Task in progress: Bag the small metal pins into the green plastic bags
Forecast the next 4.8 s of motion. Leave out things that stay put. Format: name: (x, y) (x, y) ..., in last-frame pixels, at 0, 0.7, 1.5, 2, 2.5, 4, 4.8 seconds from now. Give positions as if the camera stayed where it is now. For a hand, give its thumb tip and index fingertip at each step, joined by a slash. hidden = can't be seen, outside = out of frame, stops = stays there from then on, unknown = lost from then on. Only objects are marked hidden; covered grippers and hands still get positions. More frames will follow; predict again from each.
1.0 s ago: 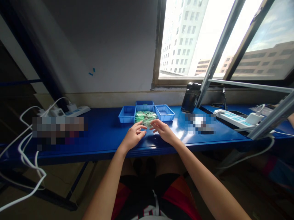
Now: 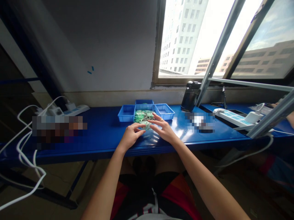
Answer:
small green plastic bag: (146, 125) (146, 125) (146, 126) (146, 127) (146, 126) (145, 103) hidden
left hand: (146, 131)/(147, 126) (146, 131)/(146, 127) (146, 131)/(147, 127) (146, 131)/(147, 127) (145, 131)/(147, 127) (142, 126)/(142, 132) (141, 125)/(140, 127)
right hand: (151, 126)/(148, 121) (155, 120)/(156, 132) (160, 122)/(161, 134) (155, 122)/(157, 128) (158, 127)/(163, 128) (148, 101)/(150, 105) (154, 116)/(152, 115)

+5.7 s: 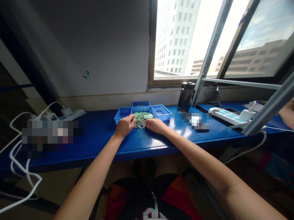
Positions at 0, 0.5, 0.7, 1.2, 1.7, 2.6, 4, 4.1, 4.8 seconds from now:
small green plastic bag: (137, 119) (136, 124) (137, 130) (142, 129) (142, 129) (145, 131) stops
left hand: (135, 118)/(136, 118) (133, 122)/(132, 125) (134, 126)/(133, 129) (138, 126)/(138, 128) (139, 126)/(139, 128) (142, 132)/(143, 132) stops
right hand: (146, 126)/(147, 126) (146, 125)/(147, 126) (146, 126)/(147, 126) (155, 113)/(154, 111) (155, 115)/(154, 115) (149, 132)/(150, 134) stops

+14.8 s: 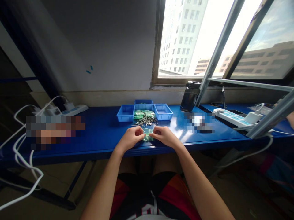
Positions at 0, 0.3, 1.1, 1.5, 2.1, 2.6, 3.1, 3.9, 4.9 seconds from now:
left hand: (146, 135)/(143, 137) (146, 134)/(143, 136) (143, 130)/(144, 131) (144, 128)/(144, 135) (145, 131)/(143, 136) stops
right hand: (151, 135)/(156, 137) (151, 134)/(155, 135) (153, 135)/(150, 132) (152, 131)/(152, 132) (152, 132)/(151, 132) (151, 132)/(150, 133) (151, 133)/(149, 132) (152, 131)/(152, 133) (152, 130)/(153, 132)

